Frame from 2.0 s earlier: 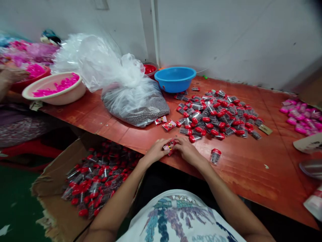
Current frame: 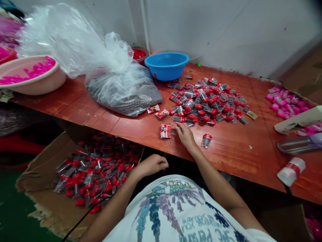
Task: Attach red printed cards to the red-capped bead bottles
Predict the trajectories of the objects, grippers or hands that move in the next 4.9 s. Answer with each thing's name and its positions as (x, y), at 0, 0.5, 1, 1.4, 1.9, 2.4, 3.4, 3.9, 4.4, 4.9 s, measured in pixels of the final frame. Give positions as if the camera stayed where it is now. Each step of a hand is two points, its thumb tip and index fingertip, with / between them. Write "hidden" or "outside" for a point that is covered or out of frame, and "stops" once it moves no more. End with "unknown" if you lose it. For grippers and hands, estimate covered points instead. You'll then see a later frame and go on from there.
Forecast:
small bunch of red printed cards: hidden hidden (159, 127) (169, 153) (175, 151) (180, 142) (176, 135) (179, 128) (181, 130) (183, 132)
red-capped bead bottle: (206, 141) (206, 141) (206, 141) (206, 141) (206, 141) (206, 141) (193, 137) (187, 137) (193, 139) (196, 140)
left hand: (167, 164)/(169, 167) (162, 131)/(162, 126) (160, 131)/(161, 128) (146, 121)/(146, 117) (164, 145)/(169, 128) (187, 141)/(186, 139) (183, 131)/(181, 130) (187, 129)/(183, 127) (188, 133)/(182, 130) (191, 135)/(187, 131)
right hand: (175, 127)/(173, 123) (165, 134)/(165, 128) (164, 128)/(163, 126) (174, 147)/(176, 151) (178, 147)/(175, 145) (190, 143)/(190, 141) (190, 139)/(192, 130) (187, 142)/(188, 131) (189, 142)/(190, 136) (192, 141)/(194, 136)

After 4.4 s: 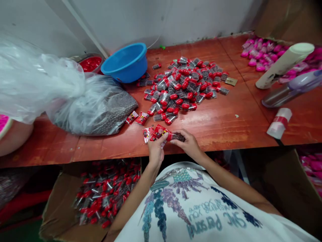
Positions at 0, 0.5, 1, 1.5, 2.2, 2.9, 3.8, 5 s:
red-capped bead bottle: (176, 136) (179, 136) (175, 134) (176, 136) (174, 134) (211, 121) stops
red-capped bead bottle: (171, 119) (171, 119) (171, 119) (171, 119) (171, 119) (171, 119) (173, 129) (172, 136)
left hand: (167, 134)/(162, 132) (171, 134)/(167, 132) (173, 135)/(168, 132) (170, 133)/(165, 131) (176, 136)/(172, 132) (168, 134)/(164, 132) (157, 130)/(154, 130) (162, 132)/(158, 132)
right hand: (172, 141)/(172, 134) (175, 139)/(176, 132) (176, 139)/(173, 129) (175, 140)/(175, 132) (179, 140)/(177, 130) (186, 130)/(183, 127) (175, 130)/(172, 128) (173, 140)/(171, 134)

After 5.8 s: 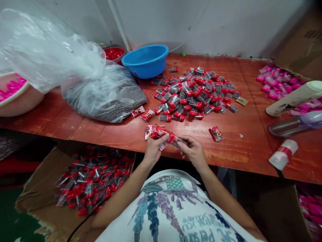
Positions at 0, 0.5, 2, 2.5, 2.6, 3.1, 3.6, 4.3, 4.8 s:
small bunch of red printed cards: (160, 135) (160, 136) (170, 146) (165, 140) (162, 138) (151, 136) (156, 137) (157, 136) (156, 133)
red-capped bead bottle: (178, 141) (179, 142) (176, 139) (209, 134) stops
red-capped bead bottle: (165, 118) (165, 118) (165, 118) (165, 118) (165, 118) (163, 119) (172, 133) (174, 134) (169, 135)
left hand: (169, 135)/(164, 127) (170, 136)/(164, 128) (178, 143)/(176, 138) (170, 138)/(166, 136) (168, 137)/(165, 135) (155, 131)/(153, 128) (157, 130)/(155, 128) (161, 130)/(158, 129) (163, 131)/(158, 128)
right hand: (179, 143)/(177, 138) (180, 146)/(179, 139) (181, 144)/(179, 136) (185, 140)/(185, 137) (172, 141)/(171, 136) (161, 122)/(163, 116) (169, 137)/(174, 125) (170, 139)/(176, 126) (173, 142)/(172, 130)

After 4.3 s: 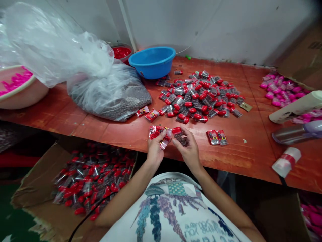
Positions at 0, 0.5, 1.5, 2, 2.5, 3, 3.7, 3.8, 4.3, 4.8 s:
small bunch of red printed cards: (162, 136) (162, 133) (163, 132) (163, 133) (164, 132) (167, 130) (168, 133) (169, 135) (170, 139) (164, 136)
red-capped bead bottle: (180, 136) (175, 136) (180, 139) (182, 143) (183, 140) (184, 137) (179, 136) (179, 137) (210, 137) (207, 138)
left hand: (167, 131)/(163, 129) (169, 132)/(164, 128) (173, 135)/(168, 132) (171, 134)/(166, 131) (172, 132)/(168, 130) (178, 136)/(173, 133) (179, 139)/(174, 134) (182, 140)/(176, 136) (176, 138)/(174, 134) (170, 134)/(166, 130)
right hand: (175, 140)/(181, 128) (178, 143)/(178, 131) (179, 144)/(178, 136) (179, 146)/(176, 138) (180, 144)/(176, 136) (180, 143)/(183, 134) (180, 145)/(180, 134) (180, 145)/(179, 137) (210, 139)/(212, 134) (176, 133)/(170, 127)

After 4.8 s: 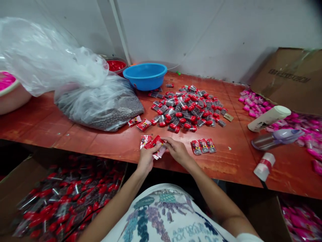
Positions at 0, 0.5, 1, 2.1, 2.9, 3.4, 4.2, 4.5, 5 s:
small bunch of red printed cards: (156, 146) (152, 145) (157, 146) (159, 143) (158, 144) (160, 145) (161, 152) (162, 150) (153, 149)
red-capped bead bottle: (174, 128) (171, 130) (171, 147) (175, 150) (173, 151) (172, 150) (193, 144) (191, 146) (191, 146)
left hand: (162, 144)/(158, 139) (155, 141)/(153, 140) (161, 139)/(159, 139) (170, 150)/(165, 144) (169, 147)/(163, 142) (172, 151)/(166, 145) (169, 150)/(165, 143) (170, 149)/(166, 144) (154, 141)/(154, 140)
right hand: (168, 143)/(162, 137) (175, 131)/(171, 127) (168, 152)/(169, 143) (171, 155)/(171, 148) (175, 156)/(178, 145) (172, 156)/(174, 145) (192, 148)/(196, 143) (172, 150)/(170, 142) (172, 135)/(164, 133)

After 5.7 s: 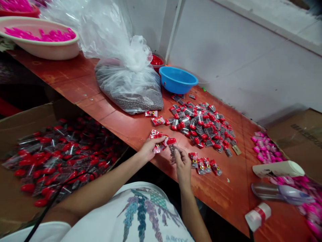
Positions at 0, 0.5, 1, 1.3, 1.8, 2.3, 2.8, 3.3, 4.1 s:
small bunch of red printed cards: (160, 143) (162, 140) (162, 141) (162, 140) (163, 141) (165, 137) (167, 139) (170, 142) (169, 150)
red-capped bead bottle: (173, 148) (177, 148) (177, 149) (176, 149) (175, 149) (177, 150) (180, 151) (180, 150) (206, 161)
left hand: (166, 138)/(164, 136) (168, 137)/(165, 135) (169, 138)/(165, 136) (169, 138)/(165, 136) (170, 139)/(166, 137) (174, 144)/(168, 139) (175, 148)/(171, 137) (179, 152)/(176, 144) (177, 150)/(175, 145)
right hand: (176, 151)/(174, 147) (179, 151)/(178, 147) (181, 153)/(179, 148) (179, 154)/(178, 149) (177, 154)/(176, 149) (176, 157)/(176, 149) (178, 158)/(178, 150) (178, 158)/(180, 151) (209, 164)/(209, 163)

